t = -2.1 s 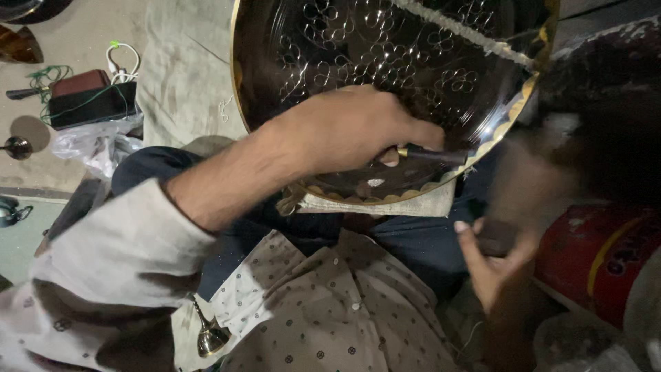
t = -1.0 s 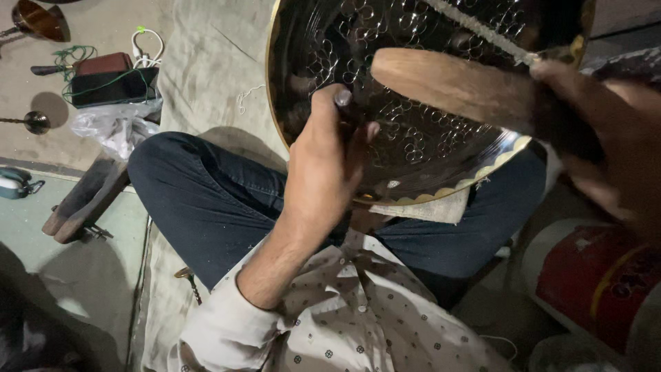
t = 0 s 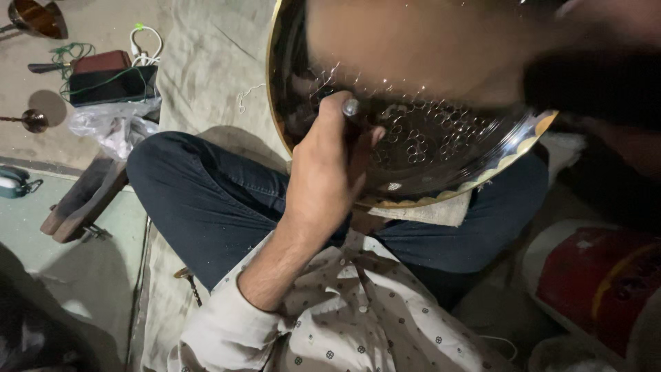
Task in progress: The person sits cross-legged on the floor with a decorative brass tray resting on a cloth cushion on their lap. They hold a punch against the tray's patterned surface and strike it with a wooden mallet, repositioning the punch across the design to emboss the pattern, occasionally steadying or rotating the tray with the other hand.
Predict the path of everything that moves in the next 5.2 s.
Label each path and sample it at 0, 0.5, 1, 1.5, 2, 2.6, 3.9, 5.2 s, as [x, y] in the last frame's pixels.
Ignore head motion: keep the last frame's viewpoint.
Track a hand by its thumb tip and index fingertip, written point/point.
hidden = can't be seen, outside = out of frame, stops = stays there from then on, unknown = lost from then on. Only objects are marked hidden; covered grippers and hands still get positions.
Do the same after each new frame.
round dark tray with brass rim: [421, 103] [421, 103] [421, 103] [421, 103] [421, 103] [417, 64] [406, 81] [406, 62]
metal punch: [352, 114] [359, 117] [358, 121] [318, 129] [200, 68] [261, 137] [204, 126] [450, 149]
wooden mallet: [485, 57] [485, 87] [488, 56] [553, 121] [414, 262] [392, 257] hidden [530, 246]
pale twisted rope: [481, 30] [481, 30] [481, 30] [481, 30] [481, 30] [433, 20] [426, 64] [426, 64]
left hand: [374, 130]/[351, 99] [375, 139]/[365, 97] [374, 139]/[359, 109] [354, 141]/[319, 109] [250, 91]/[201, 66] [290, 153]/[265, 130] [214, 141]/[210, 109] [417, 159]/[462, 142]
right hand: [552, 107]/[546, 61] [552, 113]/[550, 72] [542, 127]/[531, 92] [548, 207]/[584, 148] [425, 286]/[440, 259] [509, 113]/[524, 83] [413, 214]/[418, 192] [465, 257]/[489, 246]

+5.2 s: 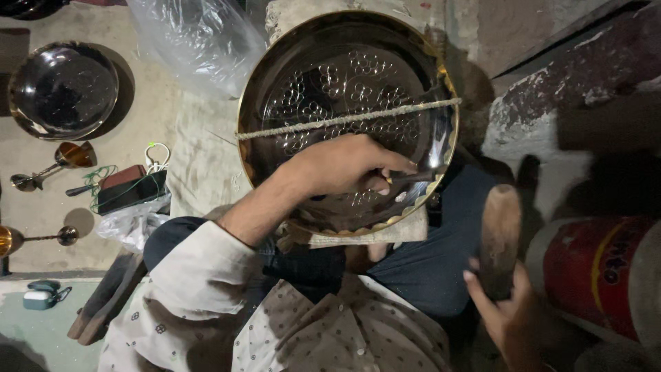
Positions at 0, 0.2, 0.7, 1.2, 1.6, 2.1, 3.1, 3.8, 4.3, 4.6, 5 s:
metal punch: [408, 178] [408, 180] [392, 165] [358, 160] [371, 151] [407, 171] [409, 206] [391, 174] [361, 169] [345, 165] [388, 171]
wooden mallet: [500, 243] [527, 218] [466, 175] [446, 129] [497, 169] [523, 211] [454, 237] [457, 192] [455, 138] [441, 167] [474, 187]
left hand: [384, 192]/[416, 170] [389, 195]/[420, 171] [381, 181]/[394, 156] [365, 178]/[360, 154] [380, 178]/[376, 141] [389, 190]/[409, 167] [385, 204]/[415, 202] [371, 189]/[387, 165] [361, 188]/[357, 168] [360, 181]/[352, 159] [381, 190]/[393, 162]
right hand: [467, 277]/[486, 261] [457, 252]/[488, 232] [483, 217]/[515, 173] [498, 194]/[481, 136] [496, 247]/[509, 204] [470, 266]/[506, 235] [436, 280]/[469, 251] [488, 243]/[494, 200] [488, 206]/[491, 160] [513, 220]/[501, 173] [486, 252]/[511, 207]

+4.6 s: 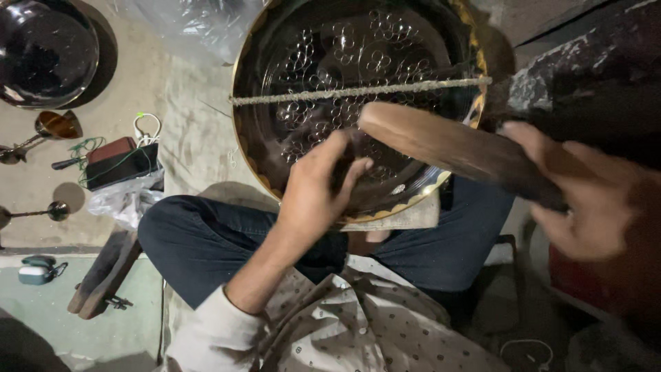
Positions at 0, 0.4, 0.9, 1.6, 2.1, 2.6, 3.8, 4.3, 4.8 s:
metal punch: [352, 145] [399, 152] [406, 164] [409, 174] [385, 157] [353, 146] [412, 197] [398, 169] [395, 166]
wooden mallet: [463, 153] [496, 174] [500, 191] [494, 196] [467, 165] [509, 118] [506, 239] [534, 192] [468, 167]
left hand: [368, 163]/[359, 138] [390, 173]/[404, 143] [393, 176]/[417, 148] [386, 182]/[415, 164] [371, 175]/[379, 153] [367, 163]/[355, 136] [376, 200]/[420, 193] [383, 187]/[403, 161] [377, 180]/[392, 152]
right hand: [526, 205]/[518, 155] [494, 236]/[524, 191] [484, 236]/[515, 197] [469, 243]/[500, 214] [503, 211]/[521, 172] [509, 190]/[527, 150] [454, 265]/[492, 248] [485, 240]/[502, 237] [487, 222]/[510, 187]

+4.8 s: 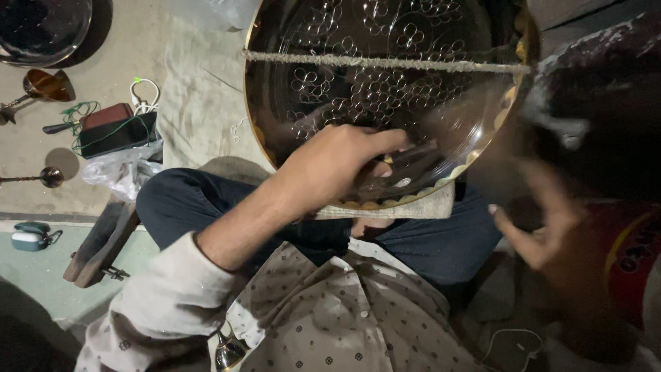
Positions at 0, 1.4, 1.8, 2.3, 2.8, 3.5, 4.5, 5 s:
metal punch: [408, 154] [392, 139] [223, 138] [253, 66] [240, 74] [350, 116] [355, 128] [370, 128]
wooden mallet: [485, 160] [486, 231] [400, 275] [400, 275] [400, 275] [480, 247] [493, 76] [502, 102]
pale twisted rope: [387, 63] [387, 63] [387, 63] [393, 60] [400, 69] [406, 62] stops
left hand: [389, 167]/[407, 139] [379, 162]/[390, 124] [254, 146]/[230, 112] [271, 67]/[253, 14] [282, 70]/[250, 39] [378, 142]/[359, 102] [369, 148]/[366, 117] [370, 152]/[378, 112]
right hand: [493, 215]/[522, 182] [460, 280]/[486, 254] [473, 216]/[481, 189] [482, 114]/[504, 82] [516, 118]/[523, 92] [485, 283]/[501, 269] [511, 150]/[519, 91] [523, 158]/[533, 107]

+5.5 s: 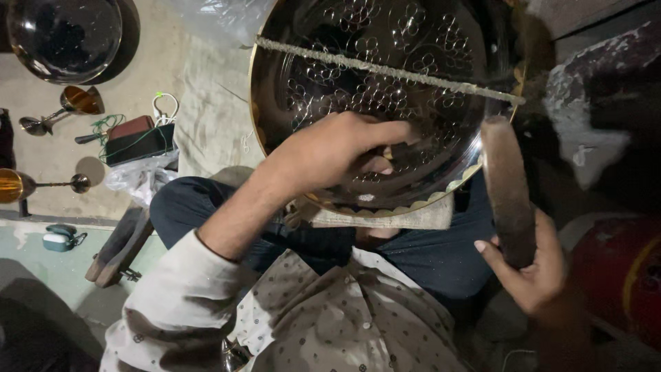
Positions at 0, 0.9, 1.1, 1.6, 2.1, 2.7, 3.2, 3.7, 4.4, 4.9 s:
metal punch: [401, 146] [377, 127] [251, 136] [256, 147] [265, 11] [172, 96] [355, 130] [376, 121] [372, 125] [373, 133]
wooden mallet: [508, 191] [491, 167] [547, 191] [401, 282] [401, 282] [401, 282] [415, 279] [640, 213] [497, 61] [495, 99]
pale twisted rope: [388, 71] [388, 71] [388, 71] [388, 71] [404, 45] [384, 69] stops
left hand: [392, 167]/[415, 138] [380, 144]/[387, 107] [291, 149]/[257, 120] [278, 143]/[257, 114] [286, 30]/outside [206, 78]/[191, 58] [371, 152]/[356, 116] [392, 146]/[373, 106] [391, 145]/[371, 111] [391, 148]/[373, 114]
right hand: [483, 249]/[507, 209] [524, 219]/[543, 153] [513, 262]/[563, 208] [495, 204]/[519, 161] [518, 92]/[510, 72] [520, 164]/[527, 136] [446, 319]/[447, 284] [581, 273]/[603, 259] [562, 129]/[541, 74] [558, 118]/[558, 103]

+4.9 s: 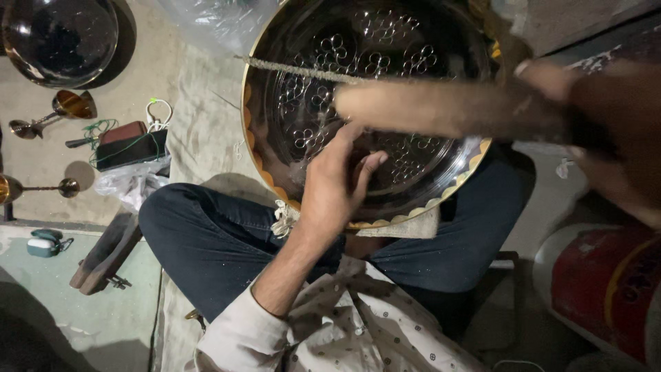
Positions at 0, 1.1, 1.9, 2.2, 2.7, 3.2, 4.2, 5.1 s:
round dark tray with brass rim: [372, 99] [372, 99] [372, 99] [372, 99] [374, 107] [379, 111] [377, 110] [370, 106]
metal punch: [362, 142] [366, 146] [181, 167] [195, 150] [232, 81] [238, 96] [228, 95] [223, 102]
wooden mallet: [475, 112] [478, 115] [408, 297] [397, 280] stops
pale twisted rope: [356, 80] [356, 80] [356, 80] [356, 80] [380, 90] [383, 103] [381, 126] [374, 88]
left hand: [379, 157]/[363, 124] [385, 161]/[372, 124] [221, 171]/[171, 150] [231, 160]/[197, 140] [253, 83]/[244, 43] [250, 95]/[258, 94] [245, 95]/[249, 79] [239, 100]/[240, 79]
right hand: [538, 131]/[538, 117] [531, 167]/[535, 106] [442, 317]/[444, 288] [476, 169]/[524, 121] [488, 111]/[503, 77] [515, 116]/[514, 99] [475, 107]/[501, 81] [477, 107]/[501, 74]

